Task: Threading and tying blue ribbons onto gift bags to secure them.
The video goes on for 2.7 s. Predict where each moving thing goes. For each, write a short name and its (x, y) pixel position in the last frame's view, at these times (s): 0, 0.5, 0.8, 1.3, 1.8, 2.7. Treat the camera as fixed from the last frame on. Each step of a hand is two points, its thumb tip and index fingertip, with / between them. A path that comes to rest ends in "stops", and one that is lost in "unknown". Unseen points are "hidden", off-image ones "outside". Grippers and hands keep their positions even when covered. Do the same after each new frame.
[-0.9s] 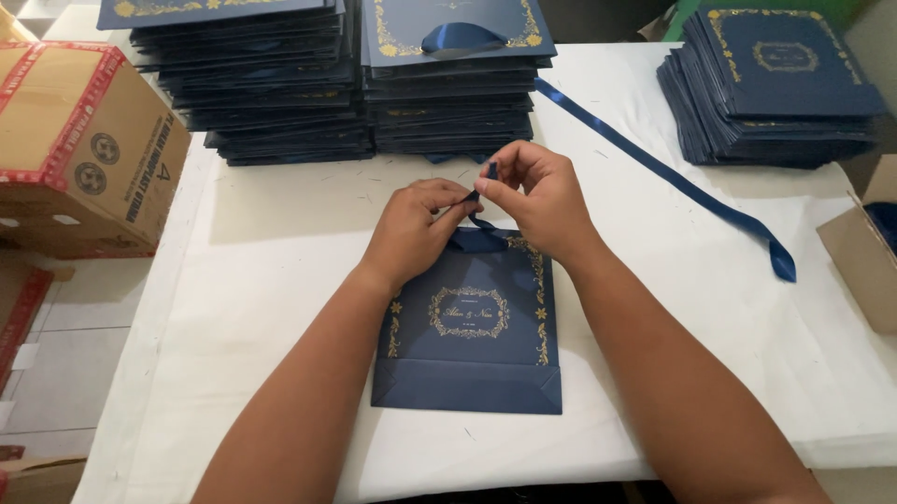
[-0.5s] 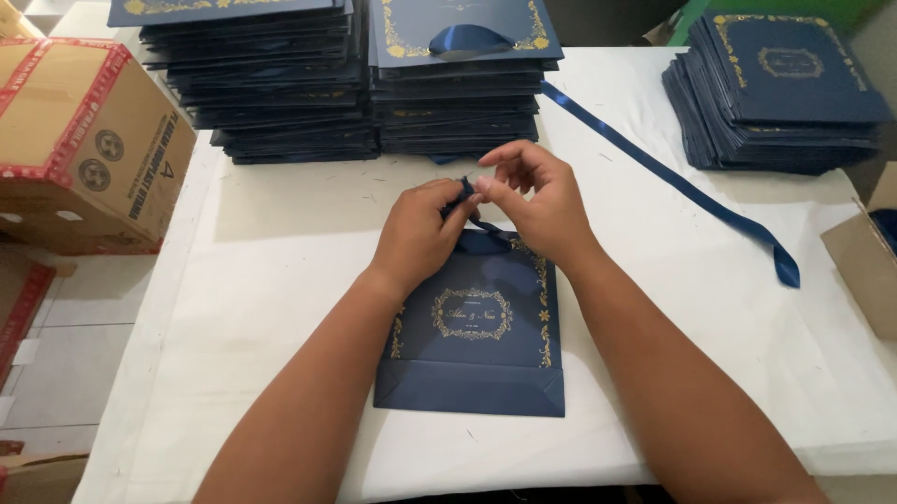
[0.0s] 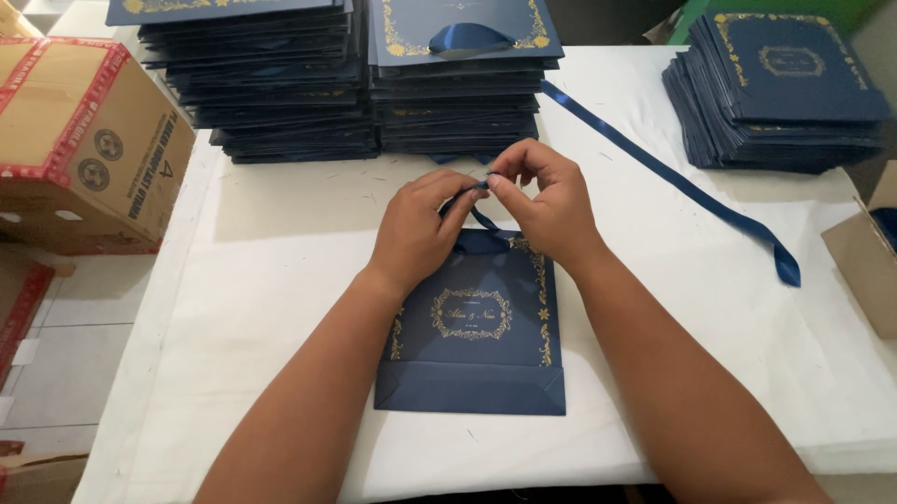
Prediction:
navy gift bag with gold print: (471, 323) (471, 323) (471, 323) (471, 323) (507, 297) (587, 417)
blue satin ribbon: (479, 207) (480, 208) (484, 213) (482, 215) (540, 180) (589, 392)
left hand: (479, 188)/(485, 185) (477, 194)/(485, 193) (480, 199)/(486, 202) (482, 202)/(488, 205) (454, 232)/(446, 218) outside/(533, 404)
right hand: (489, 176)/(490, 173) (475, 198)/(480, 167) (483, 195)/(486, 188) (488, 194)/(489, 190) (618, 121)/(620, 124) (630, 390)/(619, 320)

